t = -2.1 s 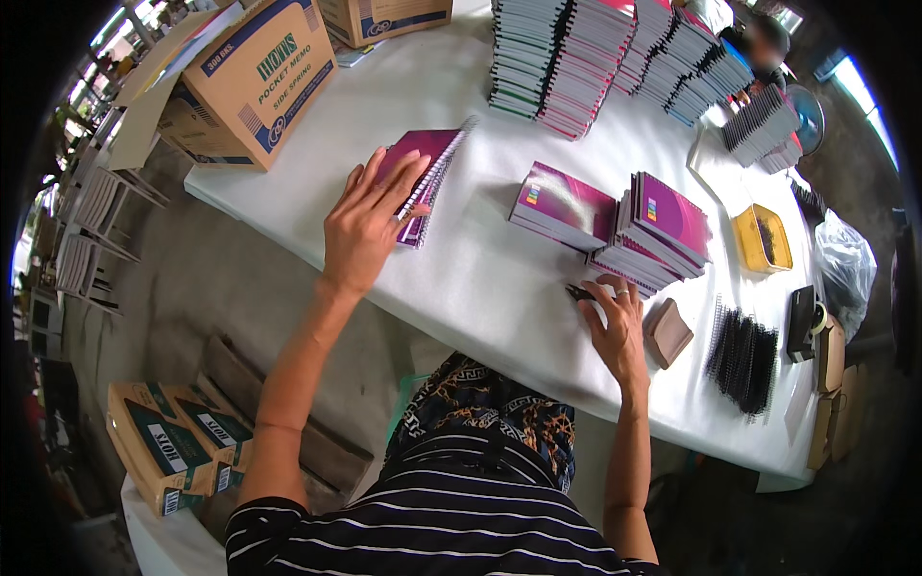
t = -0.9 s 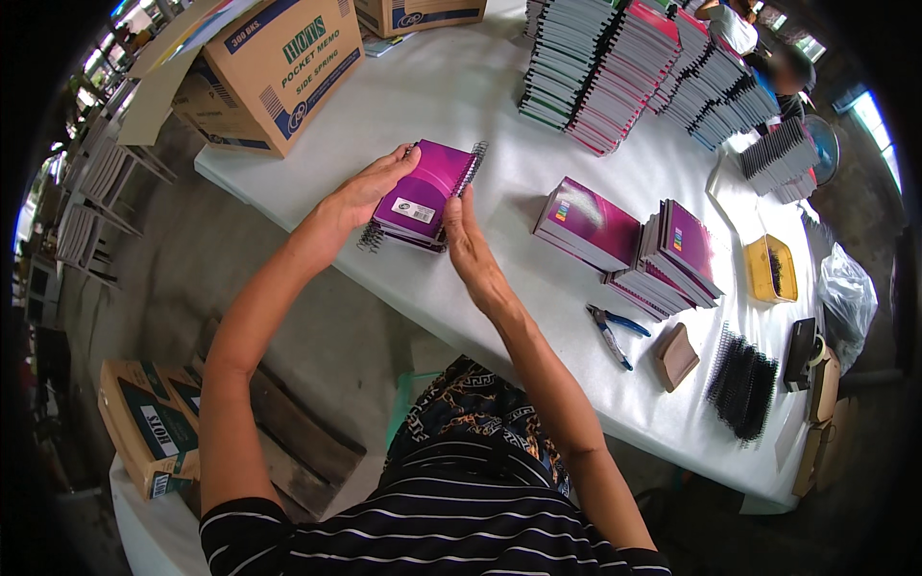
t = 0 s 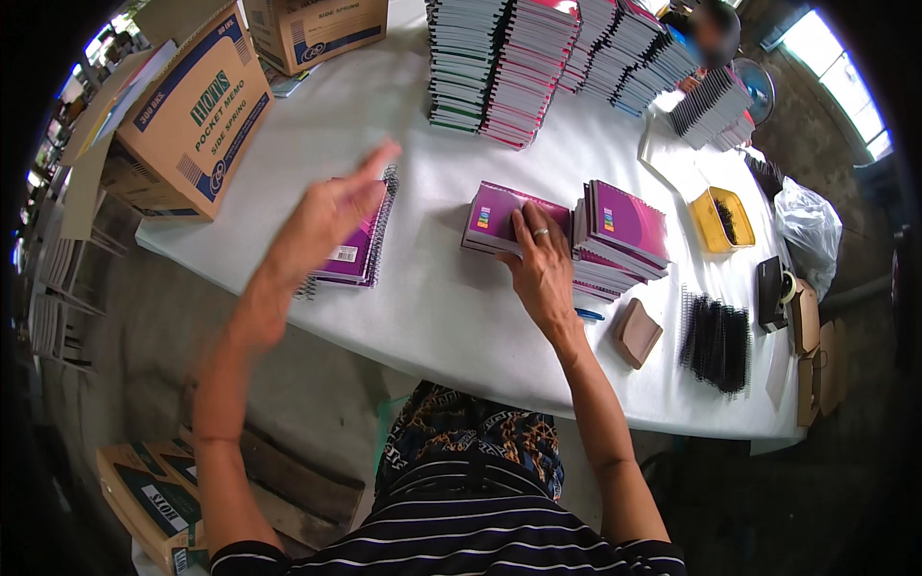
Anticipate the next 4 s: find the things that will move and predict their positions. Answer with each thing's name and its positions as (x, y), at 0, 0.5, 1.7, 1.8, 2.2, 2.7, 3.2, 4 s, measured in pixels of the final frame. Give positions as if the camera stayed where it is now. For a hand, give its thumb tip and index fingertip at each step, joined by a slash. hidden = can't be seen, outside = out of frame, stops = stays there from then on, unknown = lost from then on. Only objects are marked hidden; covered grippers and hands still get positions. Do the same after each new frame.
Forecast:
purple spiral notebook: (516, 217) (506, 219) (491, 331) (491, 331) (497, 337) (497, 337) (484, 339) (483, 337)
left hand: (385, 188)/(391, 153) (431, 221)/(452, 237) (471, 340)/(455, 262) (467, 349)/(462, 269) (486, 361)/(444, 259) (531, 355)/(557, 282) (531, 353)/(546, 311) (528, 353)/(542, 309)
right hand: (510, 248)/(519, 208) (514, 246)/(508, 211) (493, 340)/(515, 320) (491, 344)/(507, 326) (495, 342)/(510, 330) (491, 346)/(501, 330) (676, 288)/(685, 291) (545, 346)/(549, 334)

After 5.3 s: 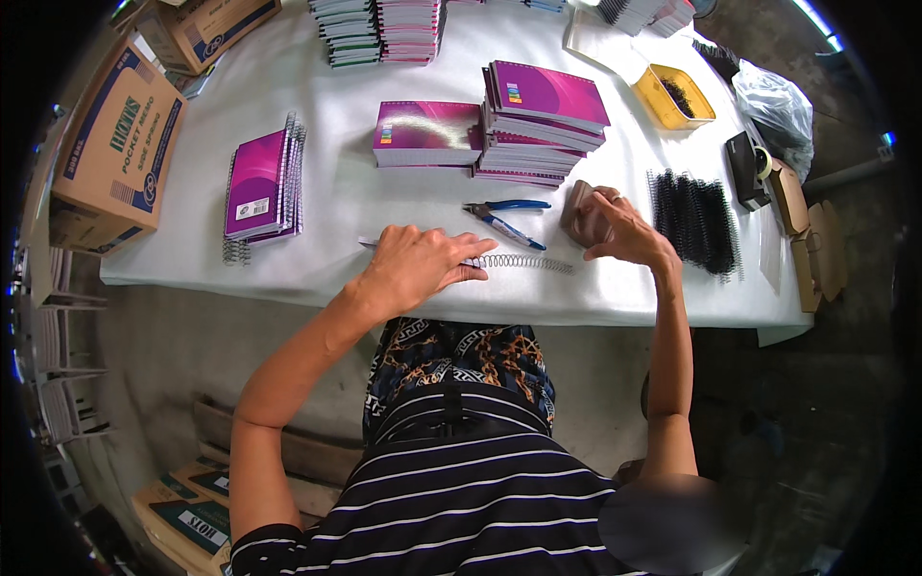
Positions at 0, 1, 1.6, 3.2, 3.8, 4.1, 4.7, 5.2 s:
purple spiral notebook: (421, 255) (396, 246) (418, 234) (442, 223) (436, 231) (396, 211) (401, 210) (263, 150)
blue-handled pliers: (504, 217) (504, 217) (504, 217) (504, 217) (504, 217) (497, 222) (434, 266) (491, 213)
brown block: (585, 215) (482, 240) (470, 205) (440, 194) (601, 228) stops
black spiral coil: (519, 262) (505, 262) (478, 235) (457, 218) (447, 226) (412, 211) (422, 209) (286, 148)
left hand: (474, 283)/(493, 235) (433, 262)/(437, 213) (427, 247)/(426, 182) (425, 224)/(380, 151) (406, 244)/(429, 203) (410, 246)/(393, 192) (412, 242)/(395, 193) (293, 187)/(266, 134)
right hand: (591, 251)/(590, 212) (497, 240)/(465, 225) (512, 199)/(450, 194) (445, 194)/(428, 189) (530, 219)/(530, 193) (490, 237)/(487, 203) (433, 277)/(430, 247) (489, 221)/(490, 198)

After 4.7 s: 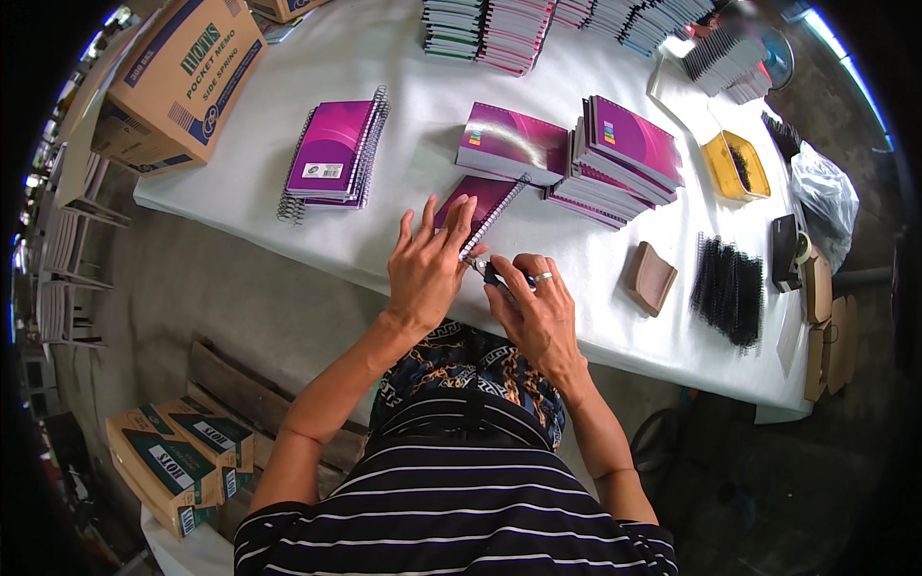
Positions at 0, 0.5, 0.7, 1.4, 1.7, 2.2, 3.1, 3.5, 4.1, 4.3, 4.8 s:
purple spiral notebook: (473, 213) (362, 115) (331, 128) (339, 143) stops
purple spiral notebook: (513, 140) (513, 140) (513, 140) (513, 140) (511, 144) (471, 227) (485, 239) (481, 247) (481, 236) stops
blue-handled pliers: (501, 278) (558, 239) (573, 249) stops
black spiral coil: (494, 217) (382, 120) (352, 117) hidden hidden hidden hidden hidden hidden hidden hidden
left hand: (475, 246)/(473, 195) (377, 161)/(366, 99) (320, 162)/(324, 92) (333, 121)/(328, 91) (351, 107)/(334, 55) (443, 191)/(464, 184) (511, 250)/(542, 207) (511, 267)/(540, 227) (512, 251)/(540, 213) (514, 252)/(541, 212) (516, 257)/(537, 220)
right hand: (491, 287)/(497, 258) (552, 245)/(557, 224) (503, 228)/(522, 176) (478, 163)/(480, 124) (535, 175)/(520, 135) (476, 274)/(477, 222) (602, 249)/(608, 229) (694, 245)/(703, 249) (563, 250)/(558, 245) (561, 253)/(559, 260) (552, 251)/(557, 237)

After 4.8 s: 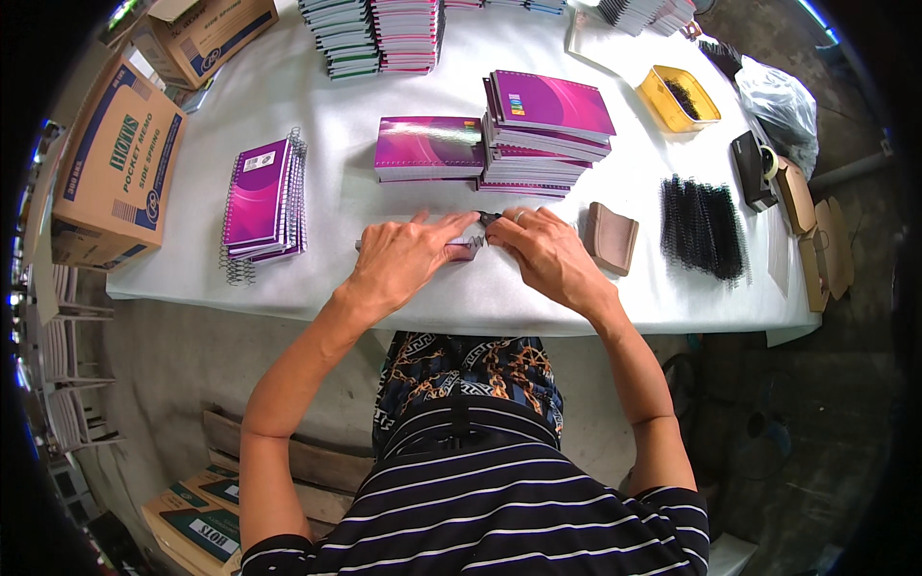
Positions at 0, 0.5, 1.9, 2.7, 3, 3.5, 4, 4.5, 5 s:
purple spiral notebook: (418, 249) (410, 290) (421, 260) (432, 266) (431, 264) (434, 262) (431, 273) (404, 224) (407, 224)
blue-handled pliers: (504, 226) (504, 226) (504, 226) (504, 226) (504, 226) (504, 226) (504, 226) (511, 228) (436, 293)
brown block: (611, 238) (601, 231) (475, 229) (461, 242) (450, 237) (438, 237) (553, 227) (609, 223) (609, 223)
black spiral coil: (507, 245) (529, 302) (476, 254) (471, 270) (463, 259) (452, 258) (449, 271) (427, 233) (430, 225)
left hand: (460, 257)/(472, 214) (452, 304)/(480, 245) (435, 266)/(430, 183) (429, 266)/(385, 190) (427, 267)/(391, 192) (427, 274)/(385, 192) (411, 282)/(428, 228) (424, 268)/(402, 215) (426, 261)/(408, 210)
right hand: (492, 242)/(493, 226) (600, 271)/(590, 228) (497, 222)/(463, 227) (467, 238)/(454, 236) (480, 227)/(446, 231) (443, 236)/(438, 227) (561, 237)/(548, 216) (515, 245)/(511, 209) (444, 307)/(436, 278)

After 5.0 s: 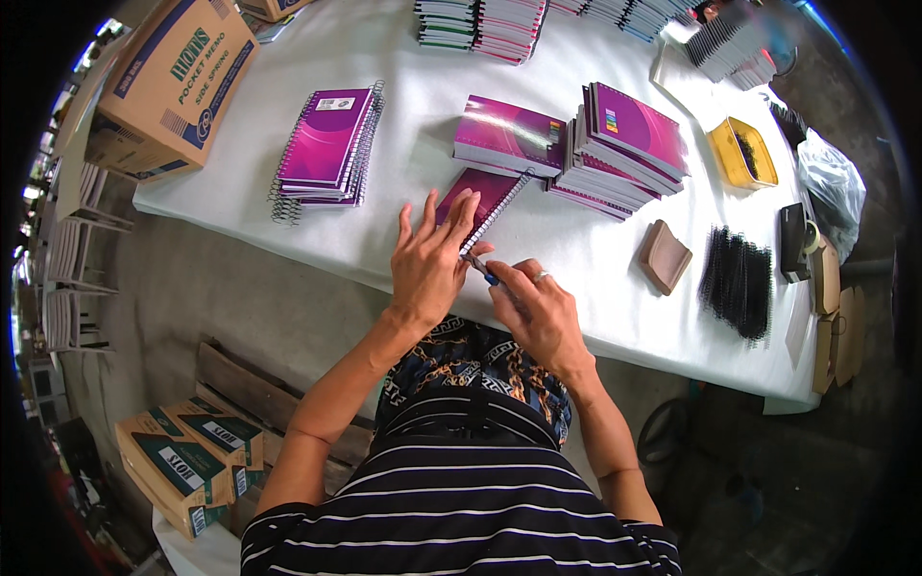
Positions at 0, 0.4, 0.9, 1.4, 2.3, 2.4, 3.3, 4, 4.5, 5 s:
purple spiral notebook: (475, 206) (393, 132) (315, 136) stops
purple spiral notebook: (510, 132) (510, 132) (510, 132) (503, 128) (503, 120) (505, 123) (495, 259) (498, 259) (498, 257) (481, 257)
blue-handled pliers: (498, 281) (555, 239) (575, 242) stops
black spiral coil: (496, 213) (418, 137) (347, 128) stops
left hand: (482, 247)/(479, 192) (413, 185)/(394, 112) (383, 199)/(370, 120) (443, 183)/(461, 180) (508, 256)/(469, 173) (525, 247)/(485, 162) (476, 263)/(442, 166) (459, 267)/(460, 204) (532, 267)/(552, 217) (508, 271)/(542, 229)
right hand: (492, 297)/(492, 267) (549, 249)/(549, 228) (511, 160)/(508, 119) (512, 166)/(498, 123) (512, 126)/(515, 107) (510, 146)/(516, 137) (500, 270)/(522, 255) (497, 274)/(502, 257) (509, 283)/(553, 225) (711, 234)/(725, 242)

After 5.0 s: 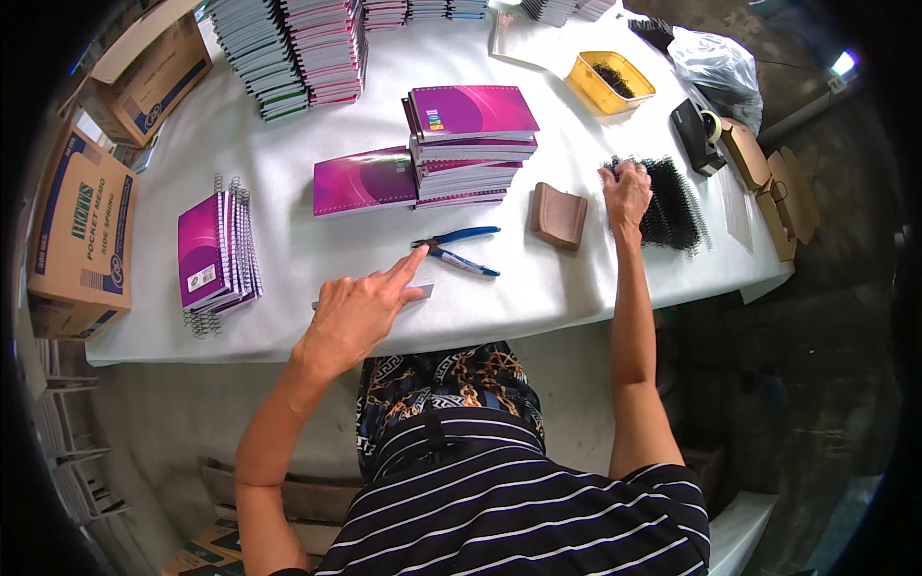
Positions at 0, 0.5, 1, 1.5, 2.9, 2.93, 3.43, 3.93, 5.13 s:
purple spiral notebook: (375, 298) (369, 298) (368, 299) (372, 296) (375, 315) (369, 316) (362, 303) (382, 286) (391, 287)
brown block: (558, 216) (558, 216) (558, 216) (558, 216) (530, 221) (510, 234) (453, 269) (442, 264) (397, 257)
black spiral coil: hidden hidden (597, 176) (467, 268) (460, 302) (461, 301) (455, 284) (466, 283) (418, 284)
left hand: (405, 299)/(419, 247) (398, 297)/(406, 240) (410, 295)/(410, 237) (417, 295)/(415, 239) (409, 319)/(407, 255) (404, 318)/(403, 255) (396, 307)/(391, 247) (395, 299)/(382, 241) (384, 289)/(344, 217)
right hand: (602, 171)/(619, 171) (596, 173)/(610, 171) (586, 167)/(585, 158) (451, 276)/(437, 262) (533, 240)/(524, 214) (522, 252)/(504, 228) (458, 270)/(424, 260) (448, 265)/(417, 253) (401, 256)/(384, 250)

